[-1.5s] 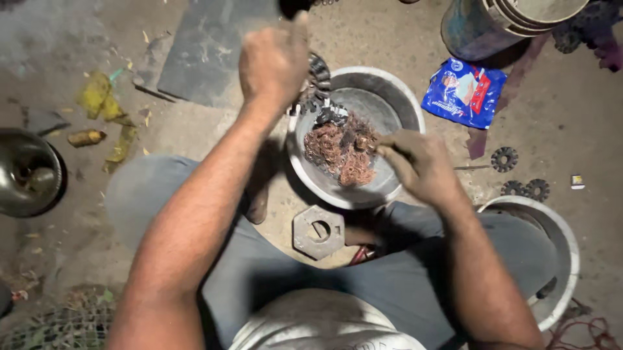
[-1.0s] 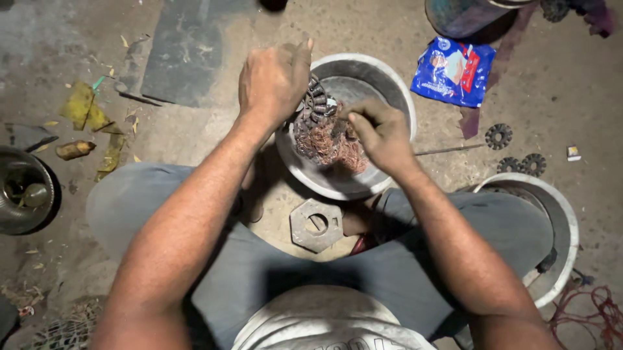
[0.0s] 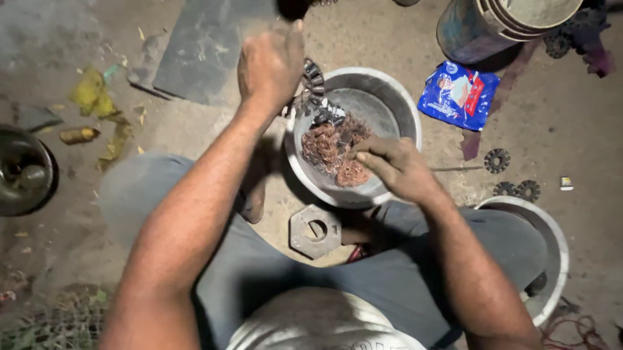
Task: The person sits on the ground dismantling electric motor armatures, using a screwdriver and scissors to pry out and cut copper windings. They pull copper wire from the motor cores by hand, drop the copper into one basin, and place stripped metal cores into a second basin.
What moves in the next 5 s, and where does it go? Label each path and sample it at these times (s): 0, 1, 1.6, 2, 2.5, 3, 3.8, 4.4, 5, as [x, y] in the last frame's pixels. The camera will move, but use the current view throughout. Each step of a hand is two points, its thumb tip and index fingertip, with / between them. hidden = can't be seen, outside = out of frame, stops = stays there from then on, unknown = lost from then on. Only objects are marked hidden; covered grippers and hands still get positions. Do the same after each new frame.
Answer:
round toothed motor stator with copper windings: [305, 87] [302, 88] [321, 106] [314, 100] [335, 115] [341, 113] [333, 122] [322, 110] [335, 122]
thin copper wire strand: [350, 153] [374, 123] [347, 128] [347, 149] [345, 131] [347, 132] [350, 133] [372, 118] [345, 139]
left hand: [301, 18]/[294, 51] [295, 22]/[292, 64] [324, 48]/[312, 85] [313, 38]/[305, 73] [349, 64]/[333, 82] [355, 58]/[352, 73] [349, 71]/[337, 91] [333, 58]/[321, 77] [353, 69]/[337, 84]
right hand: [365, 149]/[359, 142] [378, 125]/[377, 121] [357, 135]/[351, 129] [363, 149]/[356, 142] [344, 135]/[340, 129] [367, 128]/[364, 125] [349, 138]/[348, 142] [374, 121]/[374, 117] [346, 141]/[343, 146]

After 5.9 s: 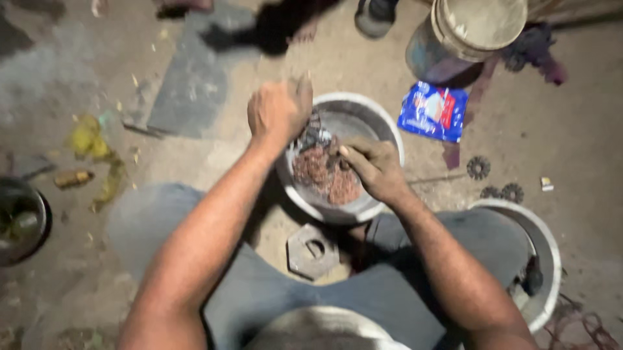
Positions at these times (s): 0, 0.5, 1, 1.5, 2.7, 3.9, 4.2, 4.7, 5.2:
round toothed motor stator with copper windings: [306, 129] [312, 134] [314, 136] [306, 123] [309, 134] [313, 135] [312, 127] [316, 139] [311, 129]
thin copper wire strand: [339, 148] [324, 155] [330, 145] [350, 153] [333, 152] [344, 141] [342, 140] [345, 140] [348, 140]
left hand: [307, 78]/[297, 97] [320, 82]/[308, 96] [324, 90]/[311, 113] [306, 68]/[299, 102] [312, 82]/[304, 100] [320, 84]/[311, 98] [311, 75]/[306, 98] [324, 90]/[315, 100] [308, 77]/[303, 100]
right hand: [347, 153]/[339, 154] [329, 160]/[329, 147] [331, 148]/[332, 149] [352, 154]/[355, 163] [340, 156]/[338, 148] [348, 144]/[341, 141] [348, 143]/[344, 137] [340, 145]/[336, 145] [353, 141]/[349, 138]

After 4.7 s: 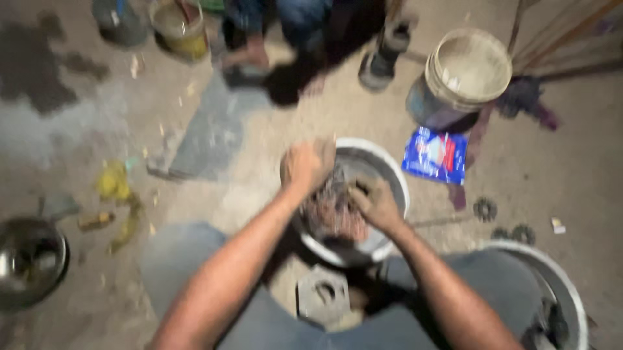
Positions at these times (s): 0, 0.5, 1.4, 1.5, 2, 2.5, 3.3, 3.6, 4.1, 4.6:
round toothed motor stator with copper windings: [327, 183] [323, 174] [322, 177] [326, 178] [324, 180] [321, 175] [319, 177] [312, 168] [303, 175] [279, 264]
thin copper wire strand: [354, 184] [356, 183] [345, 194] [353, 185] [354, 185] [354, 199] [344, 197] [368, 180] [392, 170] [413, 218]
left hand: [334, 140]/[326, 148] [320, 129]/[315, 148] [323, 130]/[317, 151] [325, 135]/[318, 160] [327, 135]/[320, 161] [320, 133]/[315, 153] [321, 130]/[312, 147] [312, 119]/[305, 134] [304, 136]/[295, 153] [280, 232]/[266, 234]
right hand: [349, 188]/[345, 188] [361, 184]/[358, 181] [350, 194]/[349, 191] [354, 187]/[354, 186] [357, 182]/[358, 182] [355, 201]/[355, 193] [352, 197]/[347, 193] [373, 179]/[371, 177] [402, 170]/[397, 171] [411, 155]/[418, 171]

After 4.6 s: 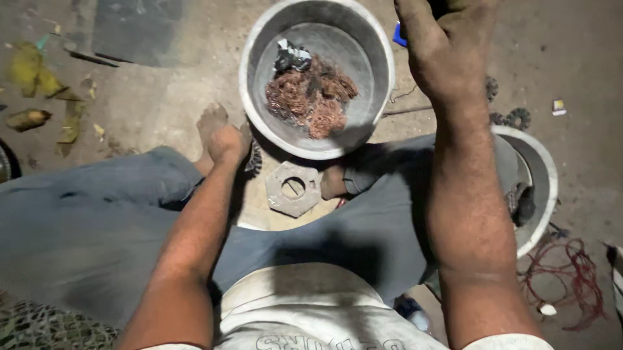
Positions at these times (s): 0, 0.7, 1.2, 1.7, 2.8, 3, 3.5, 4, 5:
round toothed motor stator with copper windings: [250, 157] hidden hidden hidden [244, 131] stops
thin copper wire strand: [397, 93] [341, 32] [278, 79] [307, 78] [237, 173] [253, 157] [288, 122] outside [317, 132]
left hand: [245, 121]/[231, 125] [281, 164]/[267, 154] [274, 91]/[254, 65] [284, 115]/[292, 133] [157, 250]/[183, 256] outside/[29, 238] [215, 163]/[224, 155] outside [292, 188]/[304, 179]
right hand: outside/[412, 17] [350, 31]/[345, 17] [299, 82]/[285, 65] [330, 67]/[328, 62] [274, 160]/[292, 149] [223, 202]/[243, 195] [376, 80]/[376, 73] [263, 170]/[267, 166] [334, 114]/[344, 111]

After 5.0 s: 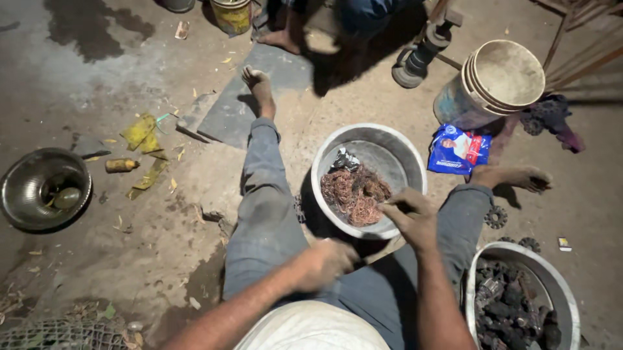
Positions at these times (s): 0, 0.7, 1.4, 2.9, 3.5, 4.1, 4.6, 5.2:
thin copper wire strand: [370, 219] [356, 261] [356, 263] [343, 257] [396, 265] [398, 249] [394, 252] [390, 244]
left hand: [345, 259]/[354, 255] [343, 259]/[360, 260] [352, 247]/[362, 268] [342, 260]/[347, 269] [296, 202]/[301, 202] [304, 198]/[295, 182] [311, 200]/[307, 200] [313, 226]/[312, 221]
right hand: [384, 208]/[391, 208] [365, 231]/[366, 230] [371, 244]/[363, 254] [334, 267]/[352, 244] [407, 254]/[404, 244] [389, 249]/[386, 241] [394, 238]/[392, 239] [399, 224]/[392, 232]

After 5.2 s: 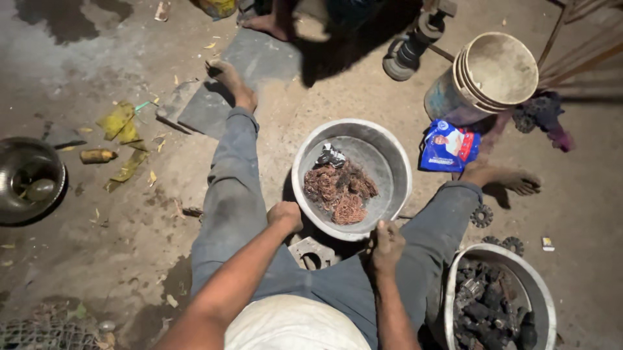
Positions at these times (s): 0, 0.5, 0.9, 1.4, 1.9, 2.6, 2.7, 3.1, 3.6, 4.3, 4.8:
round toothed motor stator with copper windings: hidden [281, 198] [313, 216] [312, 200] [326, 201] [337, 210] [339, 209] [346, 212] [343, 230] [335, 218] [341, 221]
thin copper wire strand: [373, 243] hidden hidden hidden hidden hidden hidden hidden [369, 247] [353, 224] [361, 225]
left hand: [295, 223]/[295, 217] [287, 200]/[281, 192] [312, 217]/[310, 209] [304, 204]/[309, 191] [324, 206]/[326, 193] [324, 216]/[333, 203] [330, 225]/[332, 207] [335, 233]/[349, 215] [335, 218]/[340, 211] [329, 217]/[331, 213] [330, 220]/[336, 212]
right hand: [382, 223]/[375, 231] [341, 211]/[363, 178] [322, 231]/[326, 225] [322, 243]/[319, 231] [344, 214]/[340, 211] [358, 219]/[350, 217] [360, 217]/[348, 216] [382, 219]/[358, 209] [377, 221]/[353, 209] [347, 224]/[360, 220] [366, 223]/[367, 237]

